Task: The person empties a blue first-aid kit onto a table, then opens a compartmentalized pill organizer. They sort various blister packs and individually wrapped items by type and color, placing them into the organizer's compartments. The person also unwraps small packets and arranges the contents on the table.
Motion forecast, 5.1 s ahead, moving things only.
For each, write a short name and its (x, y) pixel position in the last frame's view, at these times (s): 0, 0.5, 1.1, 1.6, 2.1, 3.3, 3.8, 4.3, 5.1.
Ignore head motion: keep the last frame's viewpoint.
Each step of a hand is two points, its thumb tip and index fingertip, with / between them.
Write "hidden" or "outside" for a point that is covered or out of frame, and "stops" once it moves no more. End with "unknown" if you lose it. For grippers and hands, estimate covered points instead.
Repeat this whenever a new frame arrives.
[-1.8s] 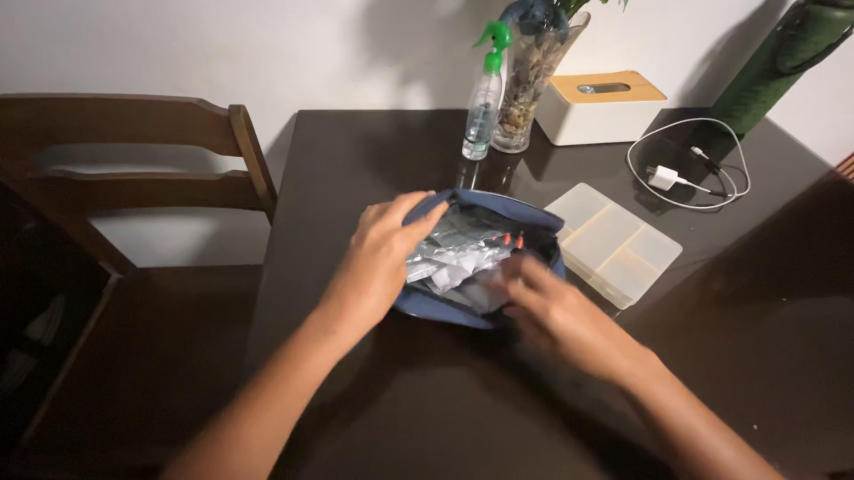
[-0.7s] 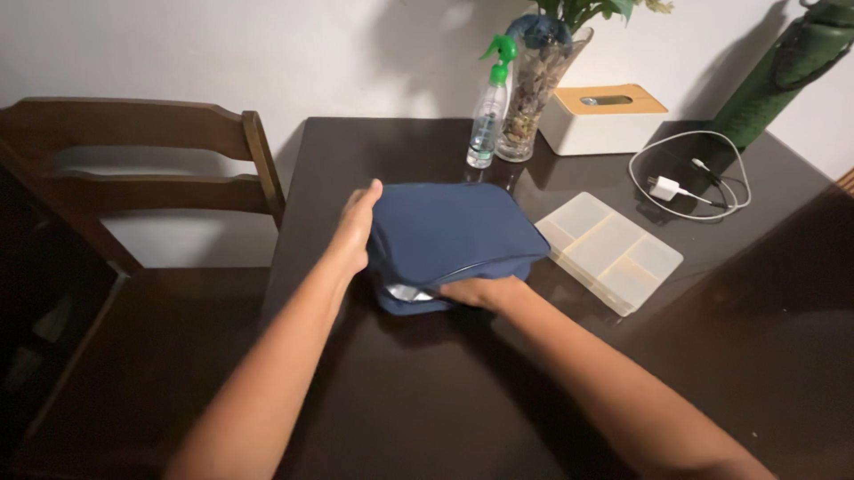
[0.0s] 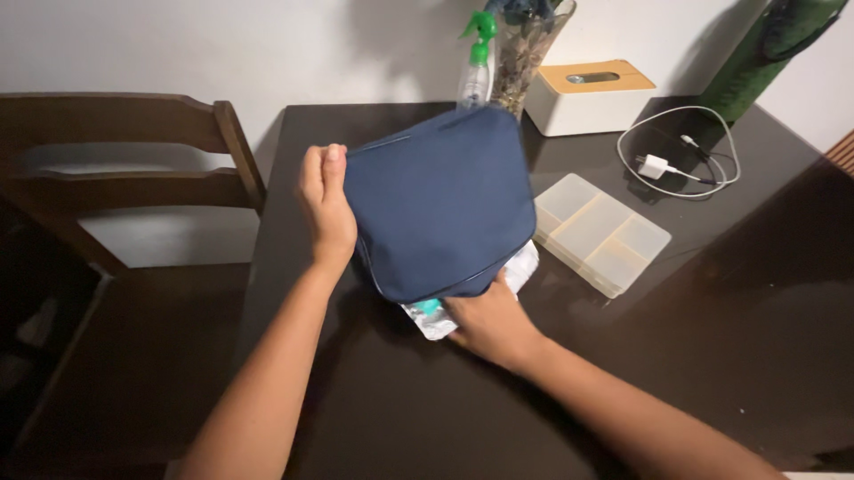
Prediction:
blue first-aid kit bag: (440, 203) (428, 191) (430, 147) (424, 128) (444, 155) (457, 156) (400, 116) (411, 110) (344, 115)
teal packet: (427, 307) (462, 319) (451, 339) stops
left hand: (333, 149)/(343, 162) (332, 129)/(337, 139) (303, 85)/(319, 99) (279, 72)/(297, 105) (326, 153)/(359, 161) (290, 92)/(323, 127) (329, 140)/(364, 144) (302, 145)/(326, 145) (306, 152)/(340, 146)
right hand: (449, 330)/(439, 293) (481, 354)/(475, 302) (518, 354)/(488, 307) (516, 315)/(506, 282) (491, 175)/(481, 175) (521, 184)/(505, 181) (475, 132)/(474, 138) (401, 242)/(392, 203) (441, 221)/(447, 181)

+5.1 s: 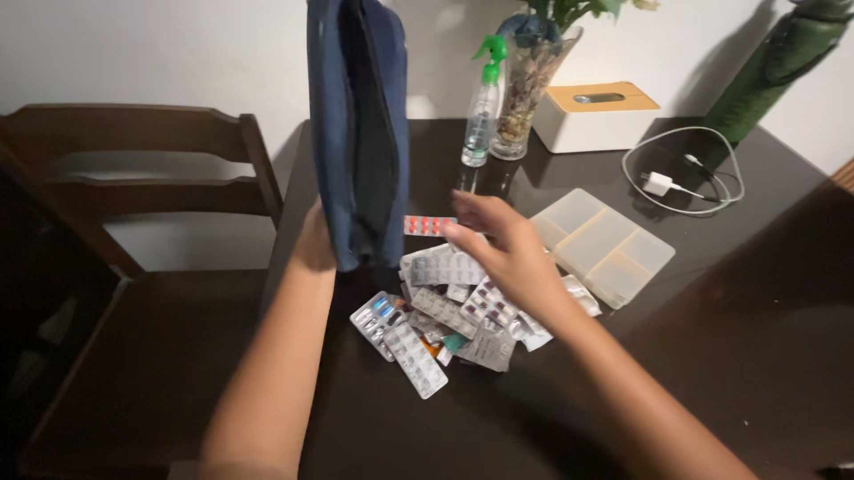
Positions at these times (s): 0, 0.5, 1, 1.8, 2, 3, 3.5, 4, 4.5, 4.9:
blue first-aid kit bag: (360, 127) outside outside (797, 325) stops
clear plastic pill organizer: (600, 245) (600, 245) (600, 245) (631, 273) (630, 271) (503, 243) (425, 235) (401, 227) (401, 227) (413, 221)
large silver foil strip: hidden (565, 316) (565, 316) (515, 298) (521, 298) hidden hidden hidden (515, 299) (515, 299)
left hand: (321, 159)/(353, 155) (432, 249)/(432, 226) (478, 435)/(492, 337) (467, 339)/(478, 296) (485, 341)/(497, 290) (443, 267)/(443, 224) (383, 259)/(395, 233) (364, 252)/(384, 225) (388, 274)/(383, 228) (422, 281)/(368, 204)
right hand: (448, 231)/(455, 193) (844, 211)/(847, 207) (815, 320)/(819, 300) (681, 333)/(656, 281) (661, 324)/(648, 270) (586, 296)/(558, 308) (520, 233)/(518, 258) (489, 258)/(466, 292) (434, 287)/(444, 309) (476, 253)/(469, 287)

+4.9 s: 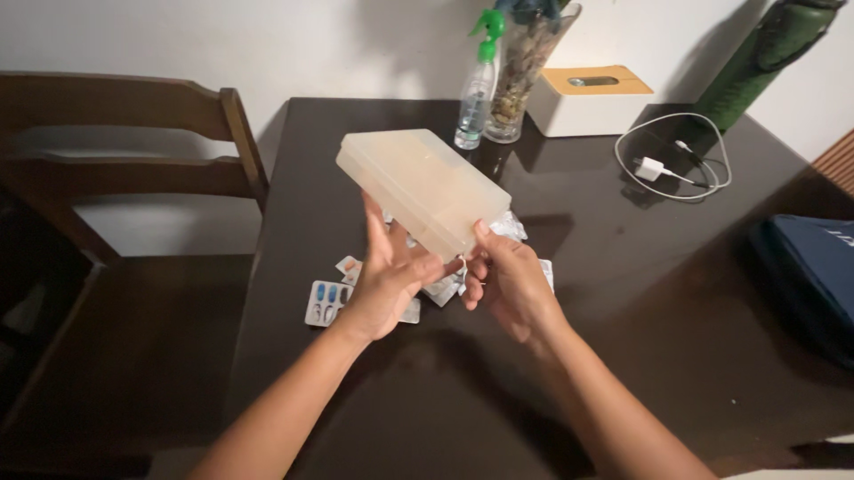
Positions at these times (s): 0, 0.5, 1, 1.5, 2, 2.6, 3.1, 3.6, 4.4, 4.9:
clear plastic pill organizer: (424, 191) (555, 197) (663, 253) (639, 263) (627, 257) (637, 271) (637, 242) (599, 222) stops
large silver foil strip: (517, 273) (517, 273) (517, 273) hidden hidden hidden (548, 279) (572, 300) (559, 244) (510, 312)
purple and white capsule blister pack: (555, 248) (555, 248) (555, 248) (555, 248) (555, 248) (555, 248) (555, 248) (555, 248) (555, 248) (448, 249)
left hand: (430, 253)/(369, 177) (544, 254)/(495, 172) (608, 312)/(638, 272) (583, 312)/(604, 288) (582, 290)/(594, 256) (589, 304)/(576, 292) (611, 294)/(600, 271) (569, 343)/(585, 290) (431, 252)/(420, 196) (370, 276)/(387, 260)
right hand: (480, 226)/(472, 261) (593, 236)/(586, 271) (649, 293)/(636, 309) (681, 324)/(690, 286) (689, 312)/(682, 271) (726, 159)/(725, 148) (654, 175)/(647, 163) (686, 271)/(675, 270) (581, 246)/(573, 231) (494, 262)/(479, 240)

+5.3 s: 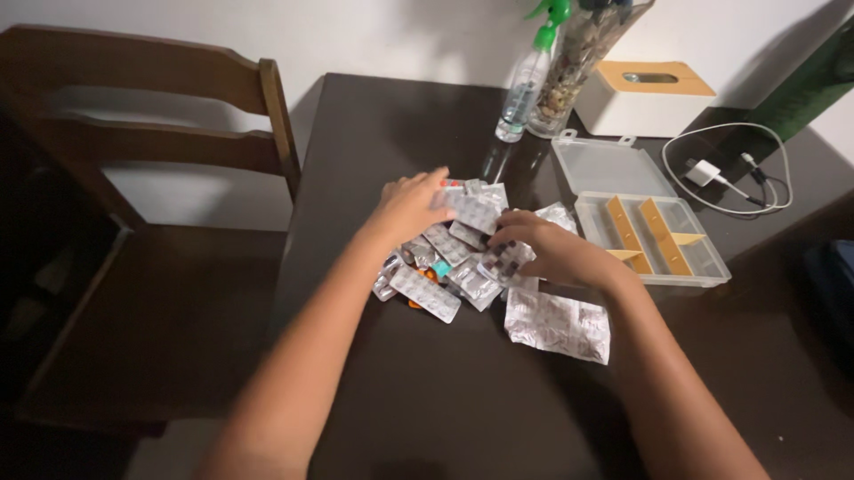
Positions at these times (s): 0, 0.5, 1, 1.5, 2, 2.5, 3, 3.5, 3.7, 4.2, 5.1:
silver blister pack of small tablets: (467, 209) (511, 202) (538, 226) (515, 243) (473, 286) (383, 214) (360, 213) stops
orange blister pack with silver back: hidden hidden (471, 240) (465, 255) (410, 217) (332, 226) (350, 226) (364, 226) (370, 226) (362, 224) (423, 249)
orange tablet blister pack: (426, 279) (426, 279) (426, 279) (426, 279) (426, 279) (426, 279) (426, 279) (426, 279) (426, 279) (427, 294) (481, 239)
long silver blister pack: (426, 293) (426, 293) (426, 293) (426, 293) (426, 293) (426, 293) (404, 275) (380, 242) (370, 230) (363, 224) hidden
left hand: (450, 213)/(442, 173) (446, 201)/(454, 166) (451, 227)/(467, 192) (468, 222)/(472, 170) (405, 208)/(406, 162) (339, 187)/(343, 182) (350, 189)/(358, 203) (389, 221)/(399, 224) (374, 216)/(388, 208) (359, 208)/(368, 203) (423, 234)/(437, 216)
right hand: (521, 278)/(493, 244) (525, 220)/(525, 215) (549, 243)/(540, 238) (527, 260)/(516, 251) (494, 298)/(487, 284) (397, 215)/(398, 196) (429, 302)/(429, 282) (406, 257)/(403, 236) (441, 250)/(433, 233) (435, 307)/(447, 285) (516, 250)/(506, 247)

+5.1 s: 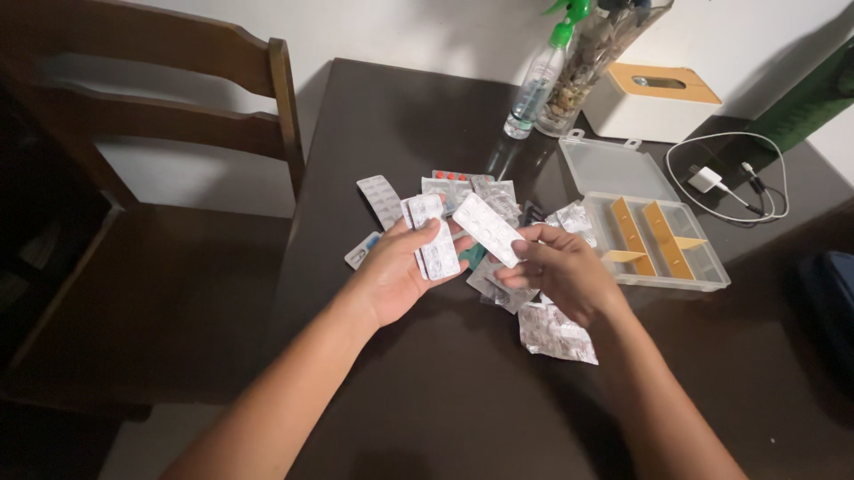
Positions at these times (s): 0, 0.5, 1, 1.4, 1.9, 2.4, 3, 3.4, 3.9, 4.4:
orange blister pack with silver back: (431, 237) (413, 213) (410, 217) (407, 220) (404, 224) (412, 230) (424, 231) (437, 235) (436, 208) (425, 230)
orange tablet blister pack: (490, 229) (452, 233) (421, 227) (383, 221) (434, 216) (459, 214) (472, 203) (465, 212) (441, 202) (454, 221)
left hand: (432, 222)/(445, 204) (412, 202)/(430, 180) (412, 212)/(427, 211) (368, 196)/(387, 201) (406, 206)/(427, 198) (413, 226)/(423, 206) (431, 234)/(435, 215) (429, 227)/(447, 216) (426, 221)/(440, 206) (426, 223)/(438, 203)
right hand: (524, 242)/(514, 238) (473, 271)/(474, 246) (454, 273)/(457, 258) (506, 267)/(510, 239) (430, 238)/(437, 221) (464, 226)/(453, 217) (475, 217)/(471, 217) (470, 224)/(471, 224) (455, 236)/(461, 226) (468, 224)/(464, 211)

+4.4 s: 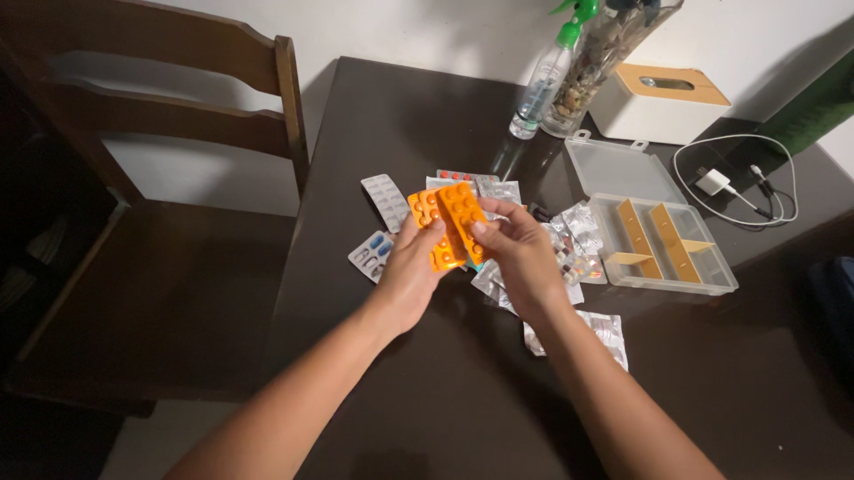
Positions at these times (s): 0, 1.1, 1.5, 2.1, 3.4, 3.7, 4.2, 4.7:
orange blister pack with silver back: (435, 229) (361, 202) (360, 201) (376, 213) (376, 213) (370, 212) (389, 225) (464, 207)
orange tablet blister pack: (466, 221) (365, 204) (366, 205) (382, 216) (379, 215) (374, 215) (390, 227) (466, 210)
left hand: (437, 223)/(449, 203) (367, 181)/(370, 181) (367, 183)/(372, 182) (381, 190)/(392, 193) (377, 192)/(387, 192) (379, 188)/(384, 192) (395, 198)/(403, 211) (463, 186)/(477, 181)
right hand: (479, 224)/(475, 212) (469, 253)/(460, 229) (507, 232)/(505, 223) (549, 244)/(547, 223) (524, 239)/(507, 189) (556, 254)/(535, 197) (480, 177)/(478, 158) (471, 216)/(472, 202)

